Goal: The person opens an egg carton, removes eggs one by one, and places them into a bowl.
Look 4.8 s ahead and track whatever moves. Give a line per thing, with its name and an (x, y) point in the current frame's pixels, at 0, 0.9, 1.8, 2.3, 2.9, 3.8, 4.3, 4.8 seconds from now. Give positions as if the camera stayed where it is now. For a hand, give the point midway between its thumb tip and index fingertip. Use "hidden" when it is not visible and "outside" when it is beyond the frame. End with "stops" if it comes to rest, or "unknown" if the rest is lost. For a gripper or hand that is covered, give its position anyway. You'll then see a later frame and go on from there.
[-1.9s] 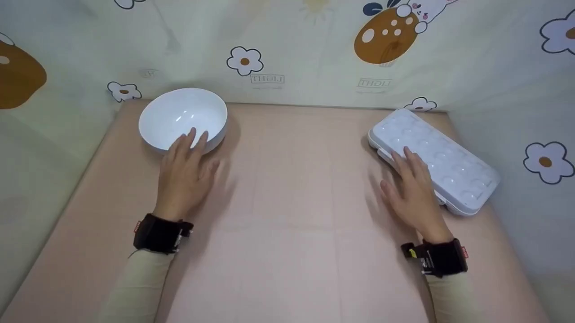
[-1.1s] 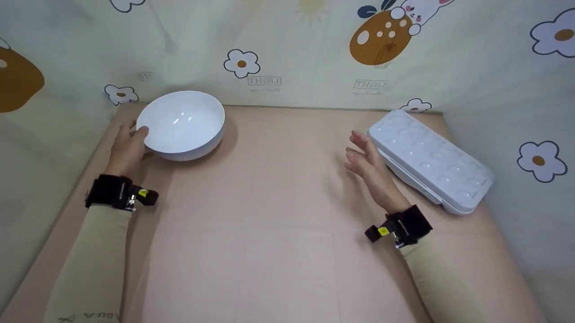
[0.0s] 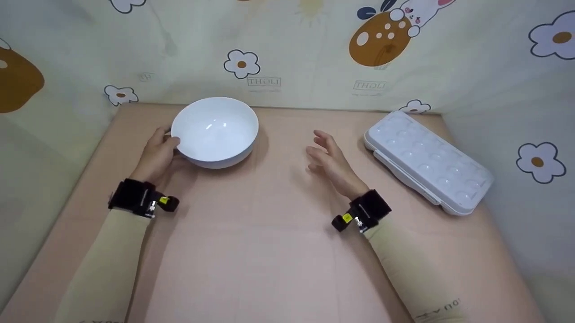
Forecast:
white bowl: (215, 132) (250, 153) (251, 164) stops
white plastic egg carton: (429, 162) (429, 162) (429, 162) (429, 162) (429, 162) (429, 163) (414, 164) (393, 166)
left hand: (171, 132) (207, 148) (207, 157) (216, 139) (323, 139) (346, 155) (340, 152) (332, 159)
right hand: (308, 142) (286, 156) (284, 167) (344, 155) (477, 175) (480, 189) (469, 180) (446, 171)

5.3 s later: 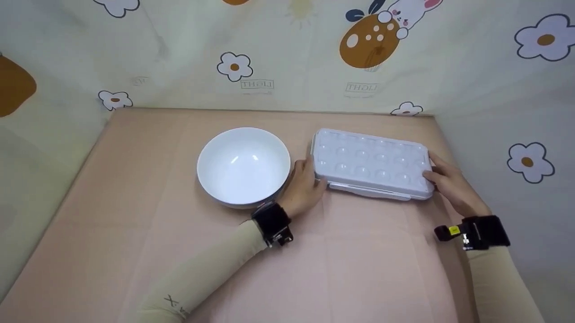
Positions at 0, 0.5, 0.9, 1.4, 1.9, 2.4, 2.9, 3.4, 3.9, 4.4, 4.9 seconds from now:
white plastic egg carton: (372, 164) (362, 159) stops
left hand: (316, 168) (311, 172) (314, 175) (330, 176) (324, 172) (331, 174) (336, 170) (336, 169) (337, 168) (335, 168) (334, 174)

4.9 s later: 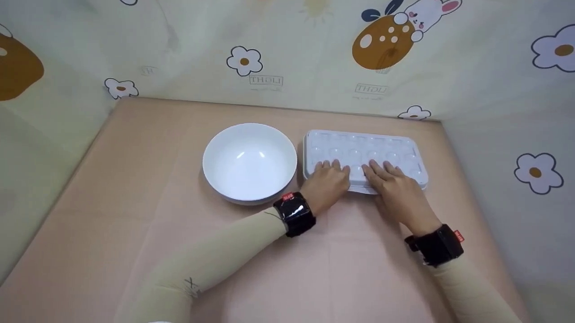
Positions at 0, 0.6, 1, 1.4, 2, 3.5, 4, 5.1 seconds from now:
white plastic egg carton: (365, 161) (368, 157) (368, 156) (365, 153) (363, 143) (363, 134) stops
left hand: (338, 175) (333, 159) (322, 145) (328, 160) (322, 174) (321, 181) stops
right hand: (367, 181) (380, 168) (391, 149) (394, 127) (398, 102) (414, 88) (408, 92) (407, 101)

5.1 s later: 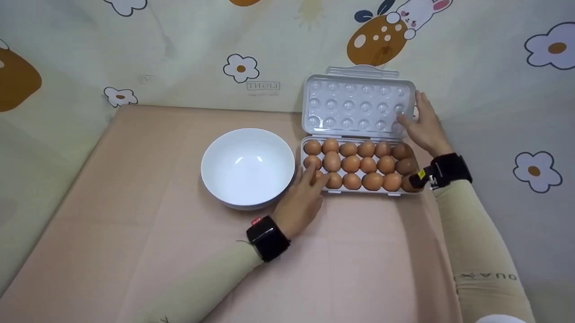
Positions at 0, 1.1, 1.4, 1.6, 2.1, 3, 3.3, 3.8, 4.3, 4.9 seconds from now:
brown egg: hidden (313, 179) (313, 179) (313, 178) (313, 178) (313, 160) (308, 159) (303, 162) (294, 160) (261, 144)
left hand: (321, 189) (275, 144) (268, 145) (264, 146) (266, 147) (288, 156) (296, 161) (301, 165) (292, 162) (260, 148)
right hand: (404, 103) (327, 176) (314, 182) (311, 185) (307, 186) (310, 160) (308, 159) (304, 163) (304, 161) (328, 164)

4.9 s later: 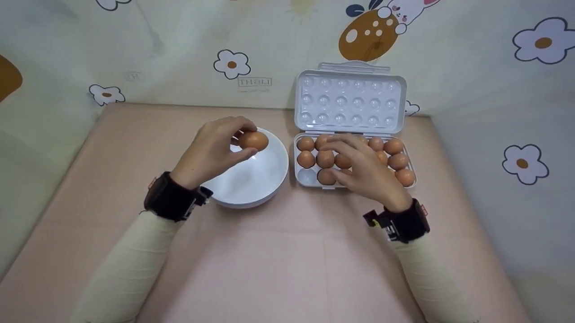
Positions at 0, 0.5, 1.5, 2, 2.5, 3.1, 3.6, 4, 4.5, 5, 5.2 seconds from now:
brown egg: (253, 141) (234, 149) (229, 171) (229, 174) (230, 176) stops
left hand: (253, 145) (233, 154) (225, 173) (226, 175) (225, 175) (225, 175) (249, 163) (274, 165) (284, 173) stops
right hand: (322, 160) (323, 165) (322, 168) (322, 169) (323, 169) (322, 171) (322, 176) (322, 178) (325, 180) (325, 185) (326, 185)

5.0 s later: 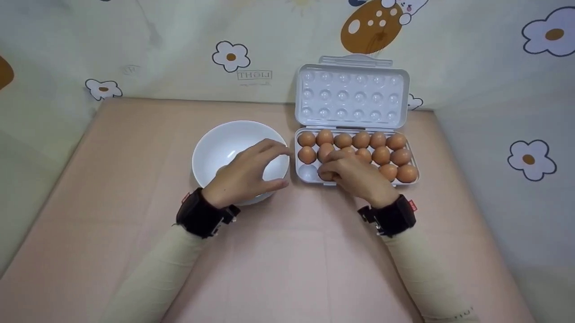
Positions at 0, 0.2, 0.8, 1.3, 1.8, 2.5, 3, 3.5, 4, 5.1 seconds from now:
brown egg: (327, 172) (327, 173) (329, 170) (319, 149) (301, 156) (295, 159) (277, 151) (264, 141) (250, 146) (248, 165)
left hand: (286, 171) (286, 171) (285, 166) (289, 159) (294, 157) (295, 160) (276, 154) (263, 146) (248, 150) (242, 166)
right hand: (326, 181) (327, 181) (324, 175) (318, 152) (302, 160) (300, 163) (315, 153) (321, 150) (320, 150) (318, 154)

